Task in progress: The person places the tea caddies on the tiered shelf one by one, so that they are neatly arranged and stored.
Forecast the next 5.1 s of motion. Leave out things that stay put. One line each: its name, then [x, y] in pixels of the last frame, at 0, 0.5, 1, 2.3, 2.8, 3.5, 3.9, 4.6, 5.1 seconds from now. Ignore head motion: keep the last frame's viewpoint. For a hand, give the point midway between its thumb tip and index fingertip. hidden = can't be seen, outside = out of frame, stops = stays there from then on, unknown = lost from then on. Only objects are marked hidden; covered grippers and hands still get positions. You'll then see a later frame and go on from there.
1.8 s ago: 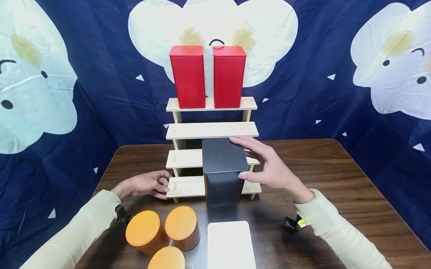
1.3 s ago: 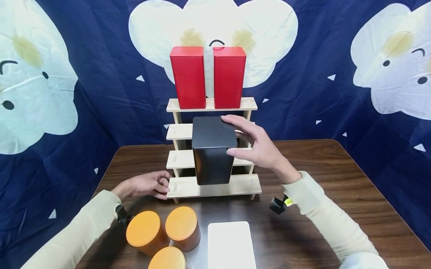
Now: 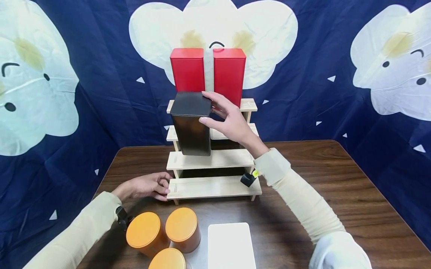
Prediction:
black rectangular tea caddy: [192, 123] [190, 117] [188, 114] stops
right hand: [197, 104] [194, 96] [193, 94] [191, 92] [194, 93] [210, 99] [215, 109] [219, 134] [221, 159]

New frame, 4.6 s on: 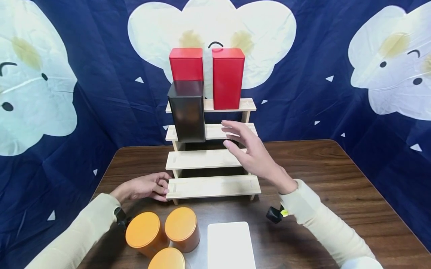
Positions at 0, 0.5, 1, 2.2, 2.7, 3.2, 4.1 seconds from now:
right hand: [219, 134] [221, 159] [221, 185] [226, 240] [230, 253] [232, 253] [235, 244]

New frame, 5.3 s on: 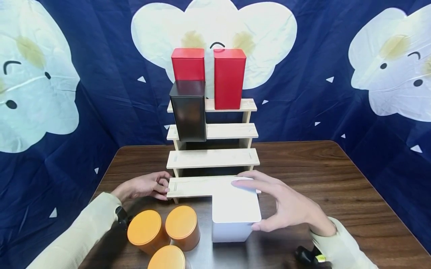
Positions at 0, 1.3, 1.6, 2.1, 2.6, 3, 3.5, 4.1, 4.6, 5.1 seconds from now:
white rectangular tea caddy: [235, 211] [235, 180] [234, 172] [236, 155] [235, 140] [233, 128] [230, 121] [229, 116] [230, 114] [231, 112]
right hand: [238, 206] [237, 173] [237, 164] [239, 144] [240, 127] [237, 115] [234, 109] [232, 99] [234, 98] [236, 97]

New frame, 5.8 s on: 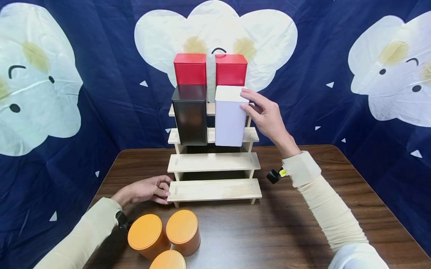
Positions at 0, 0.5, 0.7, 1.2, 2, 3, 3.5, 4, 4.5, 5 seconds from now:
right hand: [237, 100] [236, 100] [236, 100] [236, 99] [237, 99] [242, 98] [242, 112] [225, 139] [208, 161] [198, 178]

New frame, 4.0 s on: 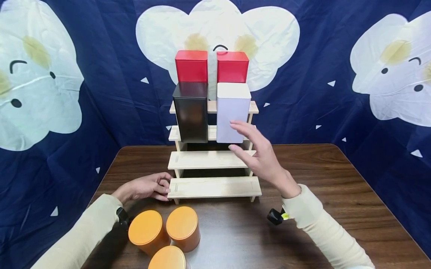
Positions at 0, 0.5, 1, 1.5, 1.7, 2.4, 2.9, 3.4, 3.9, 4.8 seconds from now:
orange round tea caddy: [183, 229] [183, 229] [183, 229] [183, 229] [183, 229] [183, 229] [183, 229] [183, 229] [186, 225] [190, 196]
right hand: [225, 137] [209, 159] [198, 175] [189, 191] [186, 197] [180, 215] [179, 222] [179, 223] [181, 218] [186, 189]

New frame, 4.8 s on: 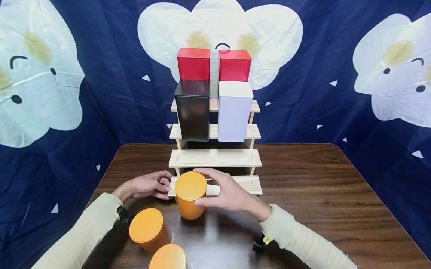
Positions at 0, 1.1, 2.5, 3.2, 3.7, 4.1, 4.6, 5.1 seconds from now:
orange round tea caddy: [191, 195] [192, 176] stops
right hand: [188, 187] [189, 168] [188, 165] [189, 164] [191, 159] [182, 168] [168, 187] [157, 206]

